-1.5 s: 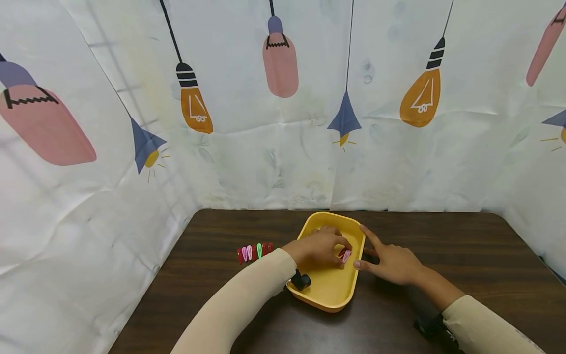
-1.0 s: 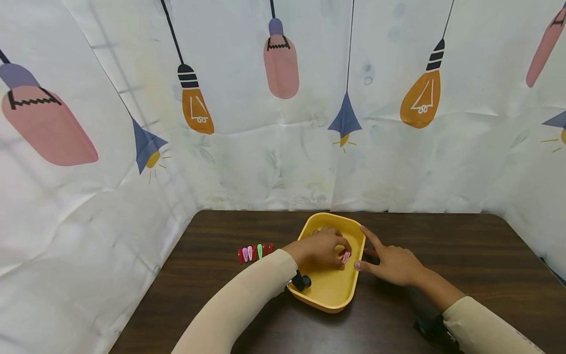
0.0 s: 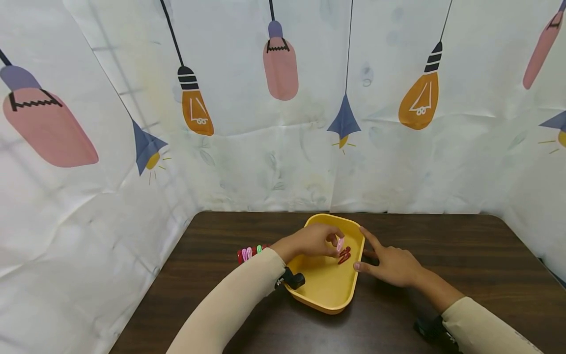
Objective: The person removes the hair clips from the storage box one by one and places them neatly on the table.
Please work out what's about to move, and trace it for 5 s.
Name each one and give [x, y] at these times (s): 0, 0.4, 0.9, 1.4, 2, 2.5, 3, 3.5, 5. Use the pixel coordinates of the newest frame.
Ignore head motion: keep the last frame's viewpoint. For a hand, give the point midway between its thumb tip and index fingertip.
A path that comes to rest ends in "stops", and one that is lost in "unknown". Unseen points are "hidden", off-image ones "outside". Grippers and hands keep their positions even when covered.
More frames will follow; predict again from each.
light pink hair clip: [340, 245] [337, 239] [327, 234] [313, 230] [296, 232] [287, 234] [276, 237] [264, 240] [237, 254]
left hand: [334, 250] [330, 245] [321, 238] [307, 234] [289, 235] [280, 237] [269, 241] [256, 243] [228, 256]

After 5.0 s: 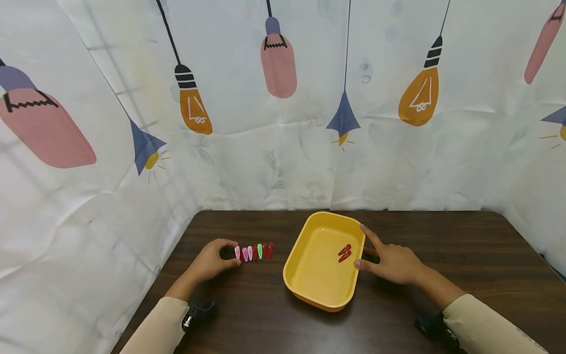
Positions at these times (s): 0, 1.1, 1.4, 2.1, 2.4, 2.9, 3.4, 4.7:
left hand: [228, 255] [227, 257] [230, 249] [266, 235] [280, 233] [291, 231] [301, 228] [331, 231]

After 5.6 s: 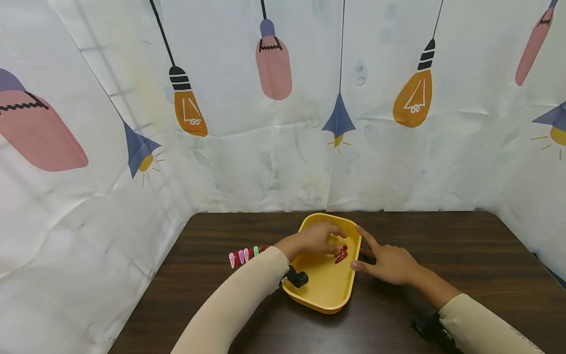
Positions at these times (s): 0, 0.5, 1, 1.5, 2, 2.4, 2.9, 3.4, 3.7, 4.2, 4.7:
red hair clip: [341, 251] [341, 251] [341, 251] [339, 253] [339, 254] [340, 249] [334, 238] [325, 230] [314, 227] [299, 229] [290, 232]
left hand: [336, 246] [334, 253] [335, 263] [336, 264] [335, 265] [334, 257] [328, 245] [319, 235] [309, 231] [293, 232] [282, 236]

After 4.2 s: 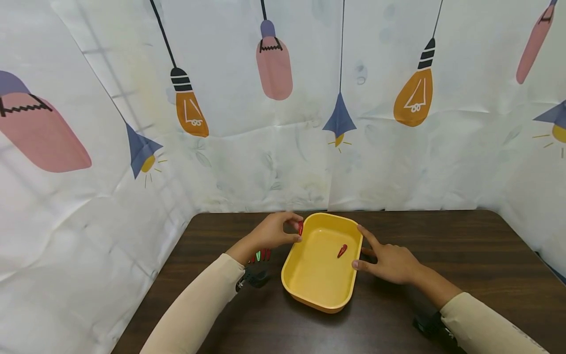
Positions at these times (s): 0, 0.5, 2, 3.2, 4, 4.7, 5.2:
red hair clip: [301, 228] [291, 232] [275, 249] [274, 252] stops
left hand: [294, 231] [284, 235] [267, 253] [266, 253] [279, 235] [295, 231] [310, 228]

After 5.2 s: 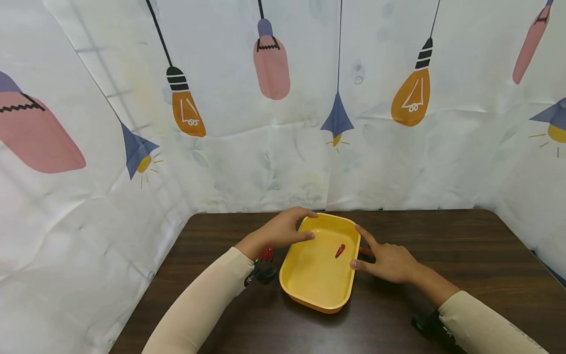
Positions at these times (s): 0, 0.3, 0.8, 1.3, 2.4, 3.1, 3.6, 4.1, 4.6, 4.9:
red hair clip: [340, 251] [340, 251] [340, 251] [340, 251] [340, 251] [340, 250] [339, 248] [337, 241] [333, 235] [327, 231]
left hand: [308, 228] [317, 231] [328, 237] [332, 242] [333, 254] [335, 257] [333, 255] [331, 248] [328, 239] [322, 235]

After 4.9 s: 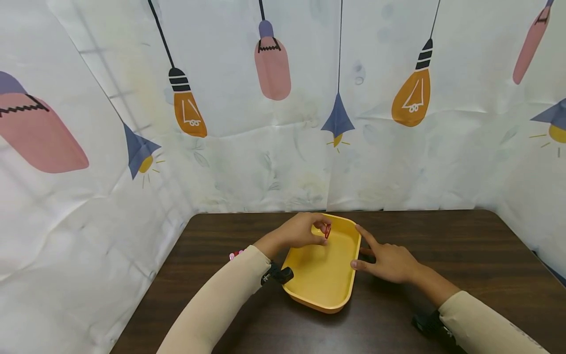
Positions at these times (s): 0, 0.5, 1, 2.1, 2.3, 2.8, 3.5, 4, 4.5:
red hair clip: [327, 231] [311, 225] [298, 226] [269, 231] [263, 232] [252, 236] [240, 247] [233, 256] [227, 260]
left hand: [322, 235] [305, 229] [292, 229] [262, 234] [257, 235] [243, 240] [230, 250] [224, 259] [218, 263]

